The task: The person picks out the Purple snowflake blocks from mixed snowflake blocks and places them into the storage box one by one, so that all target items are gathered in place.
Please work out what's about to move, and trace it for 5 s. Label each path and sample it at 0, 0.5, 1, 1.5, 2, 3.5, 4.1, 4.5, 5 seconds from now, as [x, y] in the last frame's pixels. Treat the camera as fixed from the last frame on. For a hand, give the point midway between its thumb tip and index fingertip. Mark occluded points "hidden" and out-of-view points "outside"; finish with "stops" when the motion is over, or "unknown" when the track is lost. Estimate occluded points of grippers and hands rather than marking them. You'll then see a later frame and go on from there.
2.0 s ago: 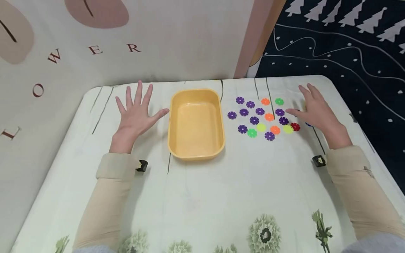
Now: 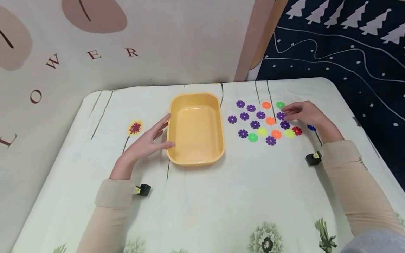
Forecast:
purple snowflake block: [281, 116] [281, 116] [282, 116] [281, 116] [278, 114] [257, 111] [240, 110] [227, 111] [212, 115]
right hand: [278, 113] [277, 114] [279, 112] [278, 110] [275, 109] [255, 105] [238, 104] [226, 105] [210, 110]

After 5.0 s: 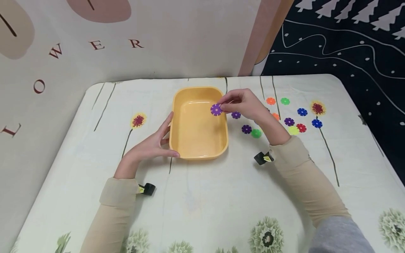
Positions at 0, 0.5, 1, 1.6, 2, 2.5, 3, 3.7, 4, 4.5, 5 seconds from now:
purple snowflake block: [216, 110] [205, 116] [199, 120] [193, 124] [188, 130] [186, 145] [191, 147] [191, 143] stops
right hand: [214, 104] [203, 110] [197, 115] [190, 120] [184, 126] [181, 140] [184, 143] [185, 136] [184, 132] [185, 127] [188, 120]

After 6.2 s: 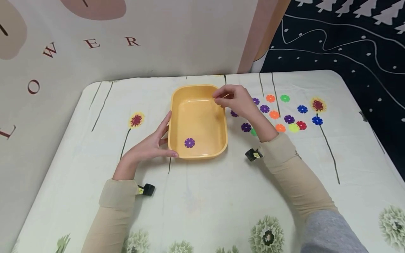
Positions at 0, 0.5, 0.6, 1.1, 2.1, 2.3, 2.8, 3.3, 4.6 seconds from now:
purple snowflake block: [234, 113] [234, 113] [234, 113] [234, 113] [235, 113] [234, 114] [232, 108] [229, 100] [189, 127]
right hand: [209, 98] [219, 98] [221, 98] [227, 102] [230, 110] [229, 110] [229, 103] [226, 94] [185, 124]

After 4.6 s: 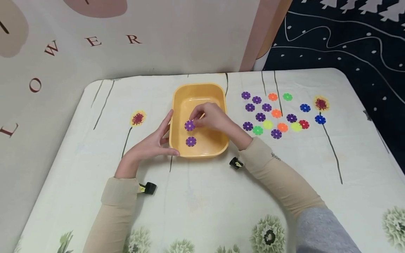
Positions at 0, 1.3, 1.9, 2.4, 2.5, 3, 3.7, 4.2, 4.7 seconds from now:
purple snowflake block: [247, 126] [247, 126] [247, 126] [247, 126] [247, 126] [247, 126] [248, 126] [247, 123] [243, 112]
right hand: [187, 122] [188, 120] [208, 109] [234, 107] [237, 108] [242, 115] [243, 124] [244, 119] [241, 107]

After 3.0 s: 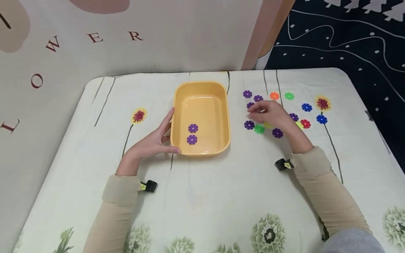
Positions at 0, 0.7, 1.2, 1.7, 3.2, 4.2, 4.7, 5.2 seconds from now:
purple snowflake block: [249, 125] [249, 124] [248, 122] [245, 110] [192, 115] [195, 119] stops
right hand: [243, 113] [245, 123] [245, 118] [243, 106] [189, 113] [194, 115] [191, 113] [195, 103]

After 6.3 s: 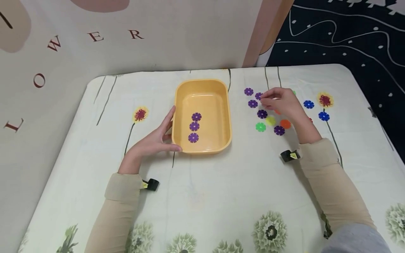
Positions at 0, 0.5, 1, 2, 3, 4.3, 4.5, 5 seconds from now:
purple snowflake block: [262, 114] [262, 114] [262, 114] [251, 102] [199, 105] [198, 108] stops
right hand: [256, 98] [259, 107] [259, 111] [250, 96] [197, 100] [196, 105] [196, 104] [192, 93]

